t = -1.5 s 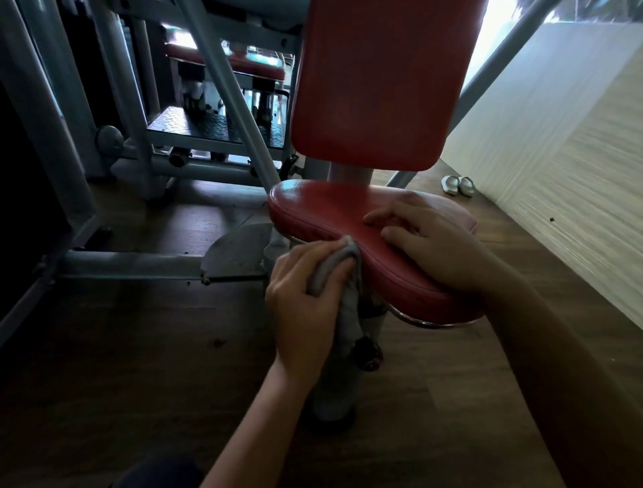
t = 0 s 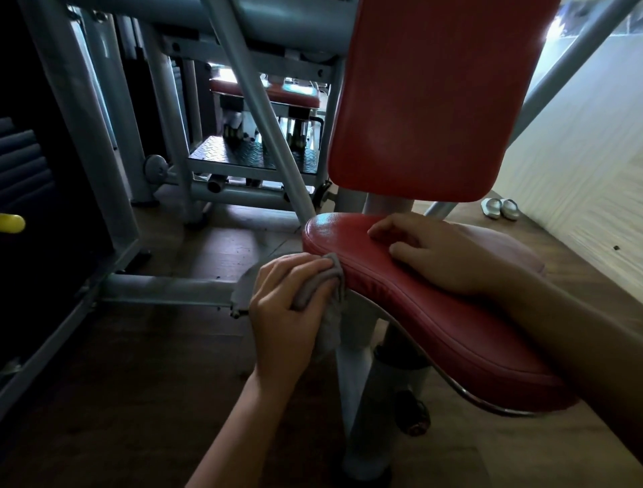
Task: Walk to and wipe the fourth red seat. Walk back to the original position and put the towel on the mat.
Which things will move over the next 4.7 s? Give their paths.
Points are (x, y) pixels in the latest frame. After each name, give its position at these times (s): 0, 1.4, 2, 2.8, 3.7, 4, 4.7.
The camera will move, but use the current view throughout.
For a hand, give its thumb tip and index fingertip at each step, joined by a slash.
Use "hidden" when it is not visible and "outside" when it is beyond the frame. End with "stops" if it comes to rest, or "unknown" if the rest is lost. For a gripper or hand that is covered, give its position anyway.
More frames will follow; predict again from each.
gray towel: (325, 297) (302, 264) (320, 240) (400, 247) (446, 259) (603, 155) hidden
left hand: (331, 280)/(326, 264) (310, 235)/(316, 227) (348, 207)/(346, 203) (386, 203)/(392, 210) (384, 229)/(380, 232) (482, 91)/(461, 121) unknown
right hand: (388, 247)/(367, 233) (372, 244)/(360, 231) (408, 223)/(403, 230) (429, 199)/(414, 200) (427, 242)/(443, 233) (599, 132)/(563, 127) unknown

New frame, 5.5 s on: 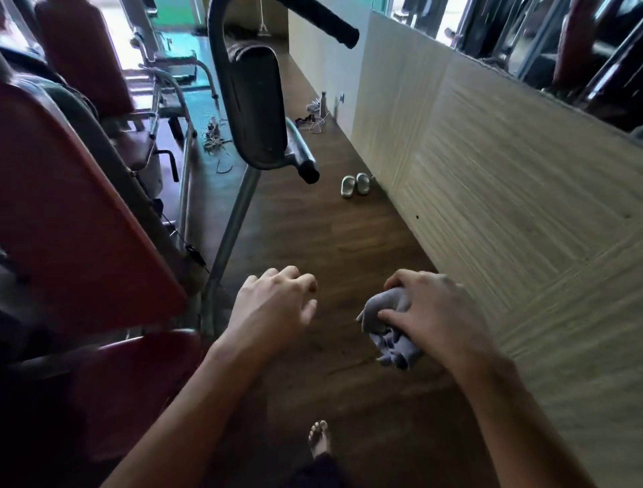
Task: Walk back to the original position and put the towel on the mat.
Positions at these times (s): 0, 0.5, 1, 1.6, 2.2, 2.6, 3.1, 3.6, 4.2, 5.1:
gray towel: (389, 326) (394, 219) (412, 147) (367, 91) (339, 46) (319, 30) (278, 14) (259, 1) outside outside
left hand: (320, 293)/(317, 281) (360, 198)/(360, 196) (378, 141)/(374, 145) (341, 89)/(337, 93) (318, 41)/(315, 44) (300, 27)/(297, 30) (260, 9)/(259, 12) outside/(239, 0) outside outside
right hand: (374, 312)/(383, 286) (388, 211)/(392, 196) (406, 143)/(406, 133) (363, 87)/(360, 83) (337, 43)/(335, 40) (317, 27)/(315, 25) (275, 11)/(273, 9) outside outside outside

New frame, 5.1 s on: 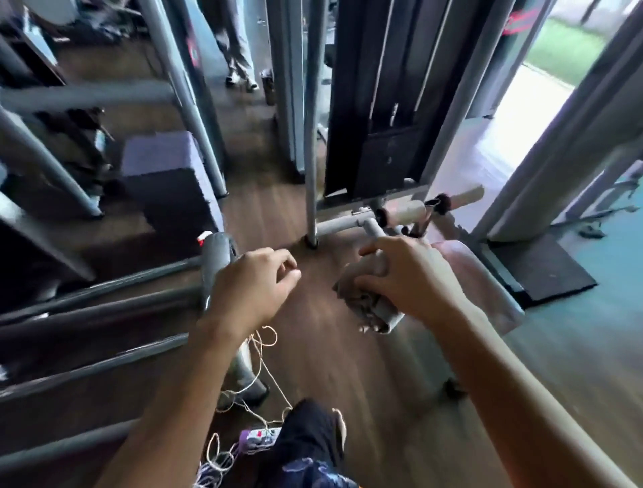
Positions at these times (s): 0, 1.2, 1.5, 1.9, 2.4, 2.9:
gray towel: (368, 293) (246, 77) (202, 61) (152, 62) (128, 80) (159, 121)
left hand: (299, 269)/(294, 269) (216, 80)/(214, 85) (178, 69)/(178, 78) (135, 67)/(132, 74) (124, 81)/(123, 84) (153, 122)/(152, 126)
right hand: (355, 279)/(360, 255) (238, 71)/(237, 66) (196, 56)/(192, 51) (144, 56)/(137, 52) (118, 69)/(107, 71) (152, 116)/(147, 119)

